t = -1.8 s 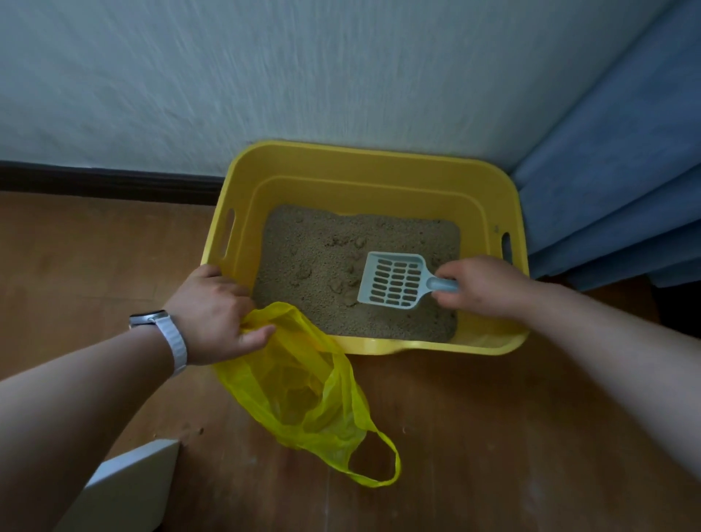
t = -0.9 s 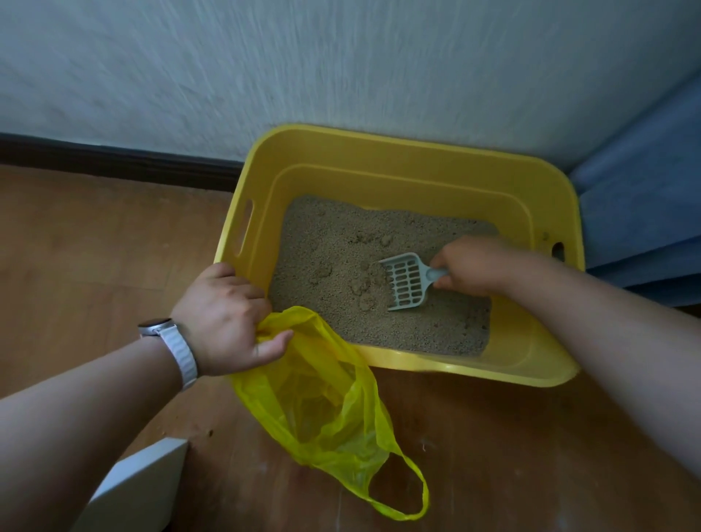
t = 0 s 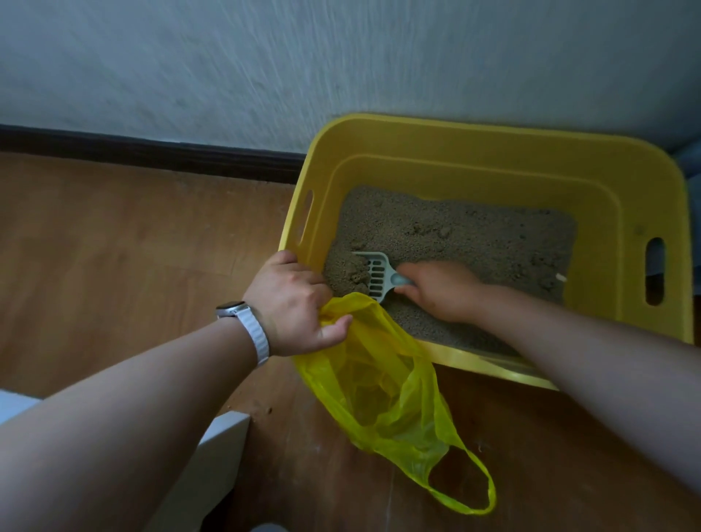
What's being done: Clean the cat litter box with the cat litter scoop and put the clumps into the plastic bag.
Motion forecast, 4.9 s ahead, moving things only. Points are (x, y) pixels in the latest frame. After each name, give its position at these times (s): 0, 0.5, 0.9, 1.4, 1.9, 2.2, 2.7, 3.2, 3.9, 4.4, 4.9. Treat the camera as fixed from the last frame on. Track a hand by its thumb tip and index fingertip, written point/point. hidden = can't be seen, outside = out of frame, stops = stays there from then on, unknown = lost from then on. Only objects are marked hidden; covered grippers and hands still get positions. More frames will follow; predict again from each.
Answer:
light blue slotted litter scoop: (376, 275) (406, 262) (446, 241) (464, 252) (442, 304) (408, 361) (380, 370) (378, 372) (459, 280) (534, 244) (458, 227)
yellow plastic bag: (376, 386) (378, 388) (379, 383) (378, 381) (380, 387) (380, 398) (369, 393) (370, 393) (366, 383) (366, 379) (364, 374)
right hand: (396, 285)/(405, 284) (446, 275)/(449, 275) (490, 267)/(495, 271) (505, 280)/(512, 283) (493, 332)/(503, 329) (472, 382)/(461, 358) (447, 381)/(440, 371) (463, 373)/(442, 359) (503, 306)/(506, 305) (566, 241)/(575, 241) (483, 225)/(486, 226)

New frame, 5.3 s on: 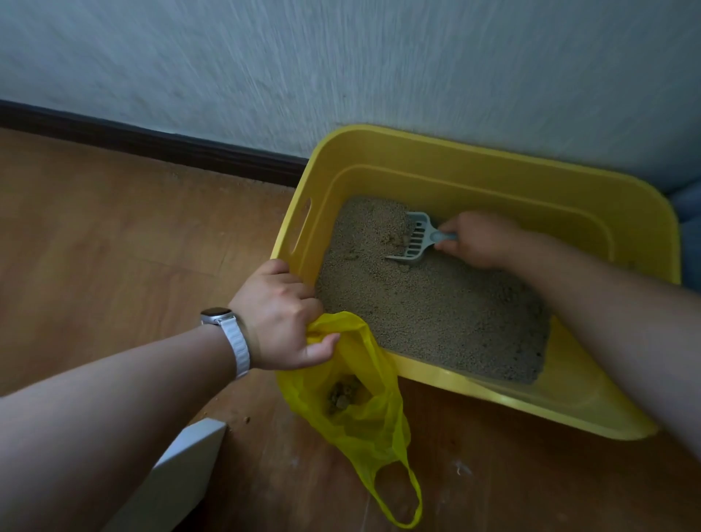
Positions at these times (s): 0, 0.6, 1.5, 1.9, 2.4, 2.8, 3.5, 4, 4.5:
light blue slotted litter scoop: (413, 236) (376, 233) (497, 254) (492, 271) (433, 319) (356, 379) (352, 394) (370, 347) (509, 334)
yellow plastic bag: (347, 395) (349, 401) (350, 393) (349, 392) (348, 401) (353, 410) (357, 421) (352, 405) (348, 398)
left hand: (337, 326)/(300, 316) (340, 325)/(300, 316) (341, 324)/(300, 309) (341, 325)/(301, 307) (344, 334)/(304, 312) (329, 329)/(305, 317) (344, 330)/(300, 316) (321, 325)/(299, 319) (344, 333)/(309, 311)
right hand: (436, 240)/(437, 238) (405, 246)/(406, 247) (552, 287)/(547, 265) (544, 304)/(538, 294) (494, 360)/(488, 327) (423, 403)/(422, 377) (415, 377)/(430, 377) (424, 381)/(440, 383) (540, 354)/(549, 368)

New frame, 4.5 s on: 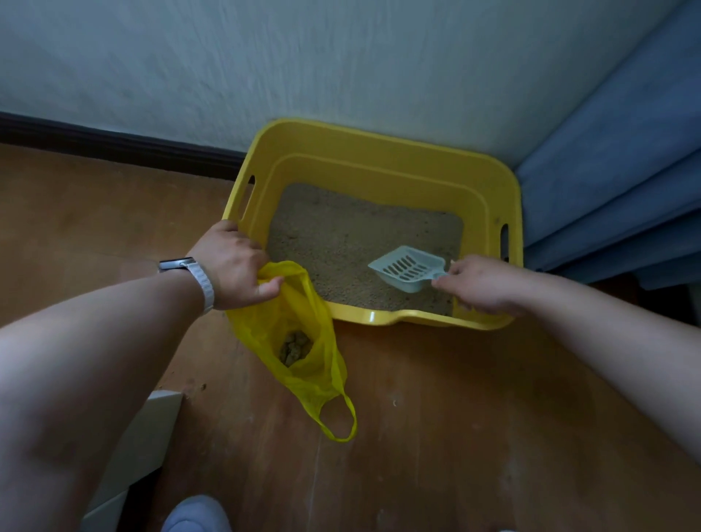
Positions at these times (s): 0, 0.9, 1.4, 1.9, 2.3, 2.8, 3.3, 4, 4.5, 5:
light blue slotted litter scoop: (412, 269) (435, 265) (429, 242) (399, 217) (359, 209) (314, 220) (311, 228) (301, 252) (300, 252) (309, 242)
right hand: (432, 278)/(442, 291) (452, 288)/(453, 292) (454, 262)/(452, 260) (419, 221)/(427, 224) (377, 210)/(384, 210) (331, 214)/(334, 213) (329, 223)/(335, 220) (314, 239)/(307, 233) (323, 242)/(318, 237) (340, 243)/(335, 240)

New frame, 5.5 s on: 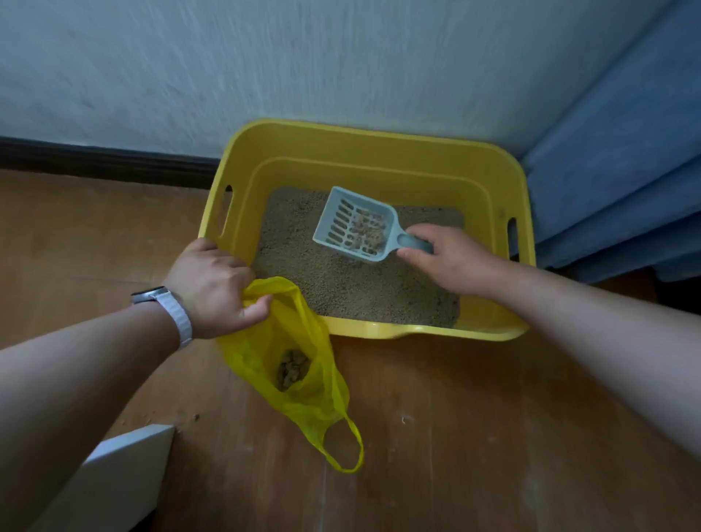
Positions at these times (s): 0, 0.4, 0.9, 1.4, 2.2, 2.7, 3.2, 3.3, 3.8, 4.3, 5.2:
light blue slotted litter scoop: (363, 227) (390, 231) (401, 257) (339, 311) (296, 328) (341, 281) (287, 346) (286, 327) (350, 246) (333, 283) (351, 288)
yellow plastic bag: (288, 359) (288, 360) (286, 364) (285, 372) (278, 373) (276, 368) (279, 377) (279, 372) (276, 369) (276, 366) (272, 370)
left hand: (269, 292)/(232, 292) (273, 297)/(235, 293) (277, 306)/(249, 293) (273, 300)/(239, 305) (243, 296)/(237, 274) (240, 288)/(239, 270) (241, 288)/(238, 271) (241, 288)/(238, 273) (242, 287)/(241, 272) (243, 287)/(242, 276) (230, 289)/(226, 270)
right hand: (401, 246)/(405, 252) (429, 256)/(433, 263) (438, 280)/(443, 282) (387, 338)/(393, 326) (368, 356)/(369, 343) (387, 324)/(386, 320) (363, 350)/(368, 342) (359, 353)/(361, 342) (373, 271)/(387, 285) (358, 311)/(366, 299) (359, 445)/(324, 421)

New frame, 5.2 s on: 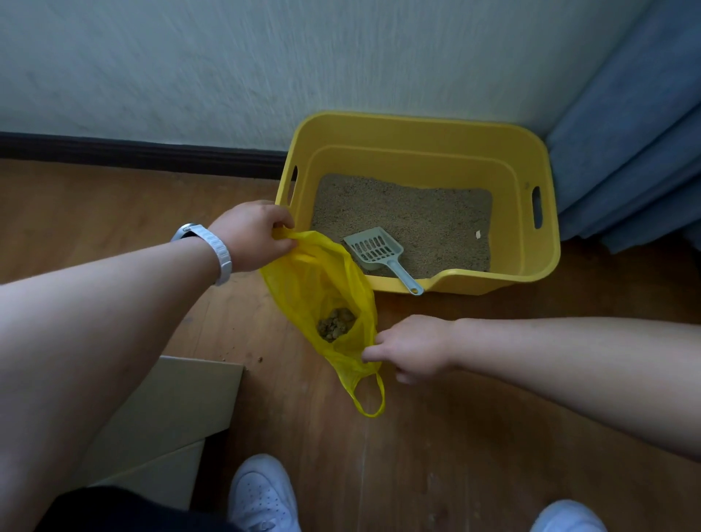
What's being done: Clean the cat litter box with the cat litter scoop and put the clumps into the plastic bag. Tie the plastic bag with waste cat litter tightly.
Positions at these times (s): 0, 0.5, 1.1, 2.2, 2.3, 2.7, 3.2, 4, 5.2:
yellow plastic bag: (326, 306) (321, 299) (354, 271) (418, 202) (420, 201) (403, 222) (432, 194) (423, 214) (429, 214)
left hand: (297, 237)/(293, 225) (296, 228)/(269, 235) (329, 163)/(336, 152) (465, 135)/(464, 137) (471, 129)/(467, 134) (458, 113)/(459, 102) (488, 114)/(479, 82) (446, 125)/(474, 81) (438, 116)/(441, 100)
right hand: (398, 375)/(368, 356) (387, 355)/(388, 349) (424, 254)/(427, 257) (462, 95)/(472, 106) (462, 94)/(466, 107) (460, 103)/(459, 91) (474, 64)/(481, 58) (473, 75)/(483, 66) (450, 120)/(449, 126)

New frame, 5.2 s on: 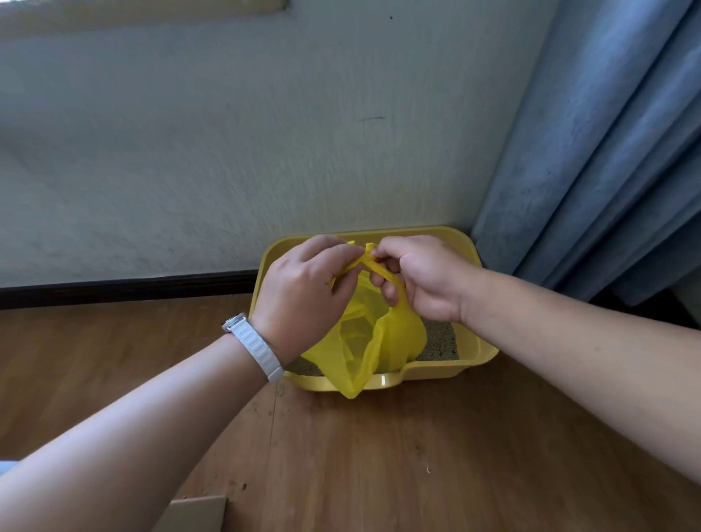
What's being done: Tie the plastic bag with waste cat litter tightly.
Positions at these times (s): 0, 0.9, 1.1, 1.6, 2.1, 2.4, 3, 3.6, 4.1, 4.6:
yellow plastic bag: (365, 332) (362, 325) (362, 325) (379, 328) (364, 328) (349, 326) (382, 317) (370, 293) (368, 308) (373, 301)
left hand: (355, 259)/(355, 248) (364, 258)/(361, 254) (365, 260)/(365, 255) (356, 262)/(367, 256) (350, 264)/(352, 266) (344, 267)/(337, 272) (343, 260)/(318, 289) (288, 259)/(269, 284) (353, 247)/(355, 240) (376, 224)/(379, 230)
right hand: (369, 255)/(367, 263) (386, 266)/(379, 254) (370, 280)/(368, 261) (383, 262)/(386, 266) (402, 241)/(400, 248) (388, 255)/(392, 263) (445, 234)/(450, 253) (496, 224)/(502, 241) (396, 228)/(398, 239) (388, 248)/(387, 230)

